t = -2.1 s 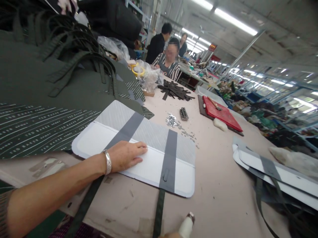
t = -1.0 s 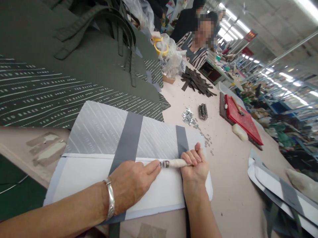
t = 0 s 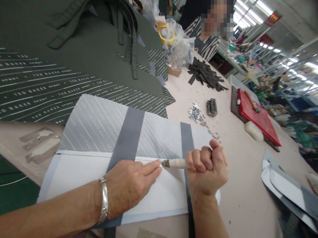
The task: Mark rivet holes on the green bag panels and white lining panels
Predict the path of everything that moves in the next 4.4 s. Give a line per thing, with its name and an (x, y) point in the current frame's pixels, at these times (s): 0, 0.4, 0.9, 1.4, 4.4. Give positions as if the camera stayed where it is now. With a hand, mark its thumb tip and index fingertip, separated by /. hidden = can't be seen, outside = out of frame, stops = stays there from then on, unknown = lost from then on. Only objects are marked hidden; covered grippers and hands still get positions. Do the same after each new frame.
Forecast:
white-wrapped metal hand tool: (185, 163) (172, 165) (141, 173) hidden hidden
green bag panel with white lining: (137, 161) (137, 162) (142, 156) (143, 154) hidden
left hand: (151, 177)/(160, 172) (148, 180)/(158, 174) (148, 178)/(155, 176) (147, 178)/(152, 177) outside
right hand: (218, 146)/(213, 143) (188, 161)/(177, 155) (136, 152)/(119, 147) unknown

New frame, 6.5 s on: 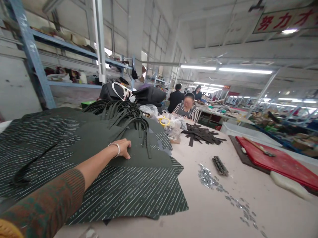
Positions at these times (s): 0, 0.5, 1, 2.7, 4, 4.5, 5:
green bag panel with white lining: (122, 169) (125, 167) outside outside hidden hidden outside
left hand: (131, 152)/(130, 147) (134, 148)/(132, 144) outside/(189, 233) outside unknown

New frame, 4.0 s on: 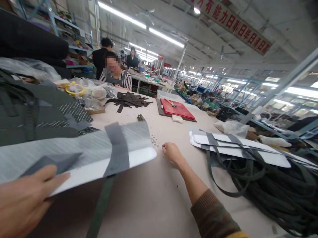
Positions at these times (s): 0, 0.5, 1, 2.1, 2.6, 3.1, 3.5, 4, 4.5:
white-wrapped metal hand tool: hidden (179, 151) (142, 158) (110, 188) (118, 192) (109, 177) (120, 175) (115, 177) (98, 180)
green bag panel with white lining: hidden hidden (81, 200) (72, 205) (66, 205) (57, 205) (68, 200) stops
small silver washer: hidden hidden (130, 162) (96, 189) stops
right hand: (160, 149)/(162, 148) (158, 151)/(160, 149) (134, 160)/(136, 166) (100, 185)/(102, 190) (99, 186)/(101, 192) (117, 147)/(117, 151) (135, 151)/(132, 154) (131, 150)/(127, 155) (119, 151)/(111, 157)

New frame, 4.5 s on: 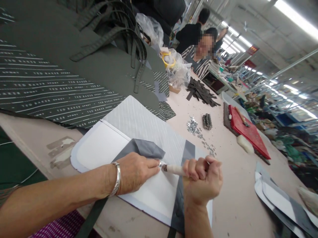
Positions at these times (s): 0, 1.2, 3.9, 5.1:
white-wrapped metal hand tool: (181, 171) (145, 143) outside hidden
green bag panel with white lining: (147, 162) (143, 161) outside outside
left hand: (149, 174)/(159, 171) (149, 174)/(151, 172) outside/(209, 203) (115, 90)/(120, 82)
right hand: (218, 161)/(207, 160) (133, 128)/(131, 140) outside unknown

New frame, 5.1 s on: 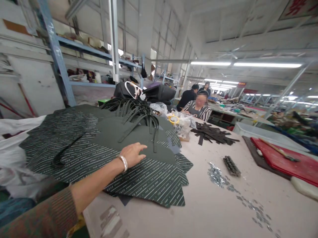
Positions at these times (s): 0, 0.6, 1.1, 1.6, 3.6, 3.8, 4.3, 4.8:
green bag panel with white lining: (127, 159) (132, 156) (133, 158) outside outside hidden hidden hidden
left hand: (144, 156)/(146, 148) (142, 145)/(141, 141) (144, 142)/(142, 139) (201, 203)/(188, 196) outside unknown

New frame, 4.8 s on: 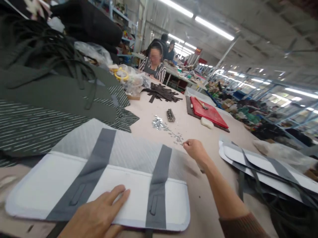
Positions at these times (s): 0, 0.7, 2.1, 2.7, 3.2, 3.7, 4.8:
white-wrapped metal hand tool: (201, 168) (147, 188) (146, 185) (147, 172) (141, 171) (141, 171) (98, 167)
green bag panel with white lining: hidden (114, 177) (108, 174) (112, 172) (108, 174) stops
small silver washer: (183, 144) (126, 177) (127, 176) (127, 176) (127, 176) (127, 176) hidden
right hand: (182, 146)/(181, 150) (130, 175)/(129, 180) (162, 160)/(157, 168) (163, 152)/(160, 157) (160, 151)/(154, 157) (161, 153)/(151, 158) (88, 159)/(89, 170)

